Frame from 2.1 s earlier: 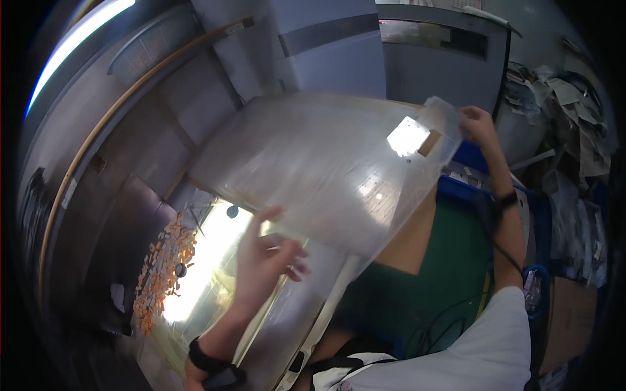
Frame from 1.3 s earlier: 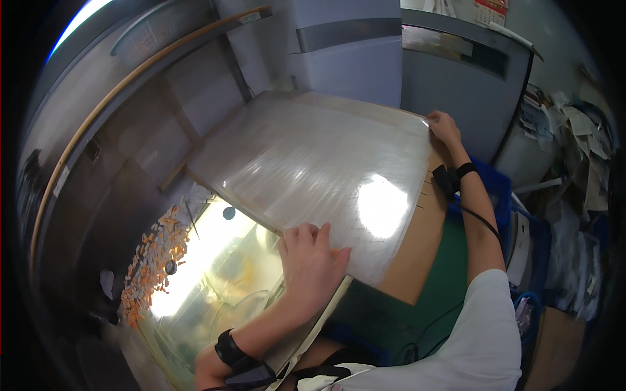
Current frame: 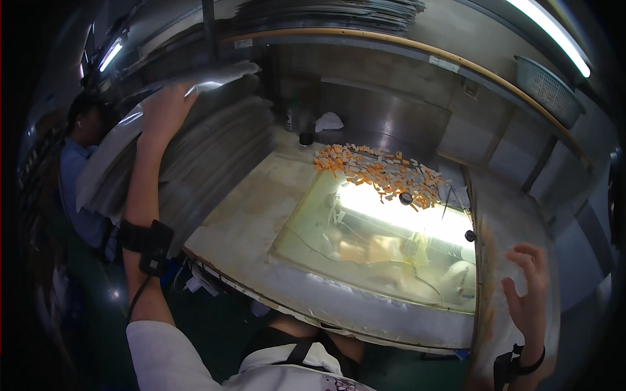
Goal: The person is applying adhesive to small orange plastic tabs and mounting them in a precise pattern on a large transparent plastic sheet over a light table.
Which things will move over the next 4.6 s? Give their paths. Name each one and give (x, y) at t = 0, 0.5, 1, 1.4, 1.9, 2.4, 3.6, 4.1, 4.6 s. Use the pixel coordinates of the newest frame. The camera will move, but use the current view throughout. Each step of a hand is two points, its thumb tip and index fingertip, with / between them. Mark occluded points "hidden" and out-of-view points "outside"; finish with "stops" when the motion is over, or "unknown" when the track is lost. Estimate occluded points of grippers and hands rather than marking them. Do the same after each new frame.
transparent printed plastic sheet: (152, 112) (326, 101) (384, 289) (388, 285) (381, 287) (386, 286) (380, 268) stops
left hand: (196, 96)/(191, 85) (350, 136)/(373, 93) (357, 239)/(356, 212) (346, 219)/(346, 224) (366, 232)/(363, 235) (364, 226)/(377, 229) (365, 298)/(403, 268) unknown
right hand: (506, 284)/(510, 258) (524, 266)/(504, 241) (489, 325)/(490, 306) (489, 355)/(491, 347) (424, 285)/(432, 259) (412, 240)/(411, 227) (418, 200)/(420, 194) (422, 199)/(427, 199) (420, 200)/(424, 200)

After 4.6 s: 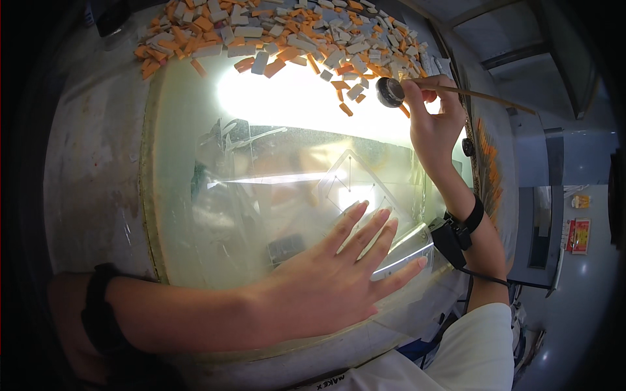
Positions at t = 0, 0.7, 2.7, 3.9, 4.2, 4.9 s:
thin wooden brush: (468, 93) (460, 90) (434, 151) hidden hidden hidden
right hand: (402, 84)/(413, 87) (386, 93)/(385, 88) (339, 139)/(377, 159) (344, 9)/(336, 2) (350, 10)/(350, 4) (343, 17)/(334, 11)

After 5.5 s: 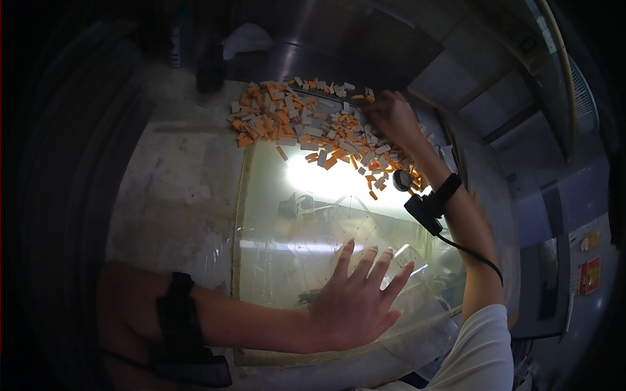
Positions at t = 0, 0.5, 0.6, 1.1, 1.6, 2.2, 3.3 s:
transparent printed plastic sheet: (388, 285) (388, 285) (388, 285) (388, 285) (398, 305) (404, 316) (337, 355)
right hand: (373, 114)/(366, 109) (375, 112)/(369, 110) (375, 109)/(370, 106) (377, 112)/(373, 108) (355, 204)/(359, 202) (484, 272)/(485, 269) (546, 364)/(545, 353)

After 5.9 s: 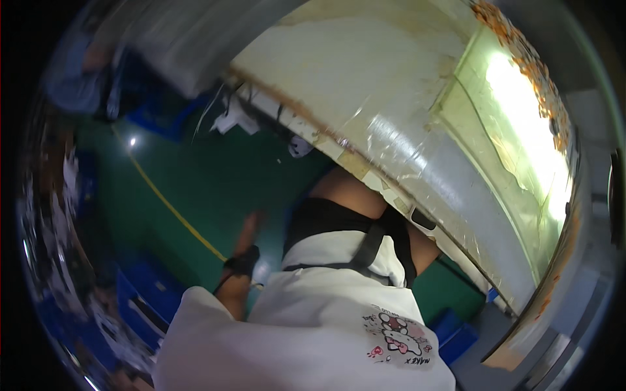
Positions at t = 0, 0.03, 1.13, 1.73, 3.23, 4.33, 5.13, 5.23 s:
transparent printed plastic sheet: (360, 269) (360, 269) (360, 269) (360, 269) (358, 259) (379, 312) (385, 386) (390, 387)
small orange tab: hidden hidden hidden (329, 290) (323, 281) (349, 324) outside outside
left hand: (257, 211)/(264, 208) (255, 215)/(262, 214) (355, 130)/(354, 138) (393, 117)/(386, 121) (430, 88)/(412, 82) (353, 60)/(341, 68) (388, 219)/(380, 220) (394, 228)/(389, 229)
right hand: (397, 289)/(397, 289) (395, 290)/(394, 289) (308, 284)/(307, 283) (319, 276)/(316, 278) (318, 269)/(314, 270) (340, 325)/(344, 323) outside outside

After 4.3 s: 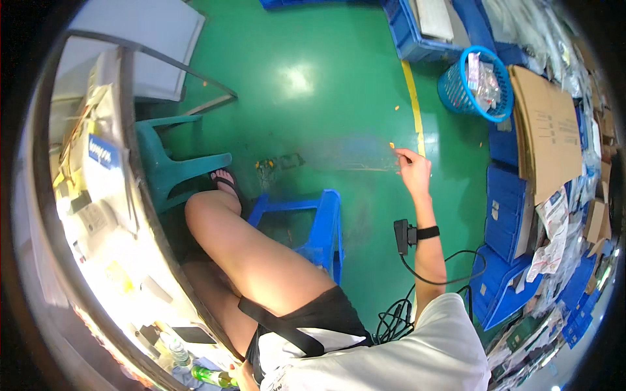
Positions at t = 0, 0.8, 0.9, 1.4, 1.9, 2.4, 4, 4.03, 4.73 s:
transparent printed plastic sheet: (337, 154) (447, 184) (434, 214) (145, 283) (174, 318) (166, 326) (149, 347) stops
small orange tab: (392, 146) hidden hidden hidden (86, 316) (99, 316) (107, 318) stops
left hand: (225, 363)/(233, 355) (247, 322)/(258, 302) (245, 328)/(252, 306) (254, 366)/(250, 344) outside/(131, 383) (110, 335)/(109, 325) (111, 366)/(127, 361) (110, 366)/(129, 363) (125, 355)/(124, 359)

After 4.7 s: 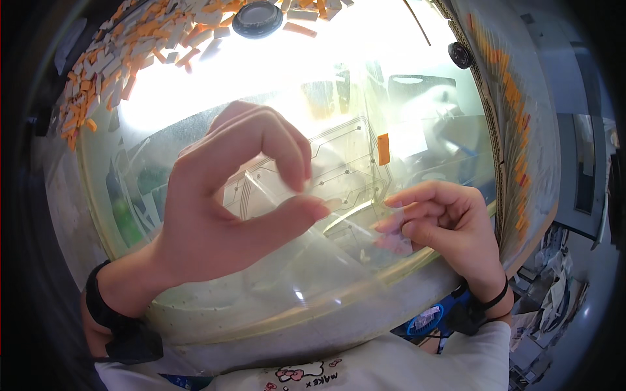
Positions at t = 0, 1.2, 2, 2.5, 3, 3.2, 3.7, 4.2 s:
transparent printed plastic sheet: (279, 225) (272, 241) (246, 240) (239, 237) (214, 253) (210, 286) hidden (218, 201)
left hand: (301, 206)/(278, 197) (317, 193)/(308, 192) (336, 190)/(306, 186) (284, 234)/(302, 143) (266, 274)/(229, 115) (269, 340)/(210, 92) unknown
right hand: (411, 231)/(388, 203) (415, 220)/(397, 195) (383, 115)/(395, 113) (381, 147)/(388, 106) (356, 177)/(328, 141) (415, 171)/(371, 115) unknown

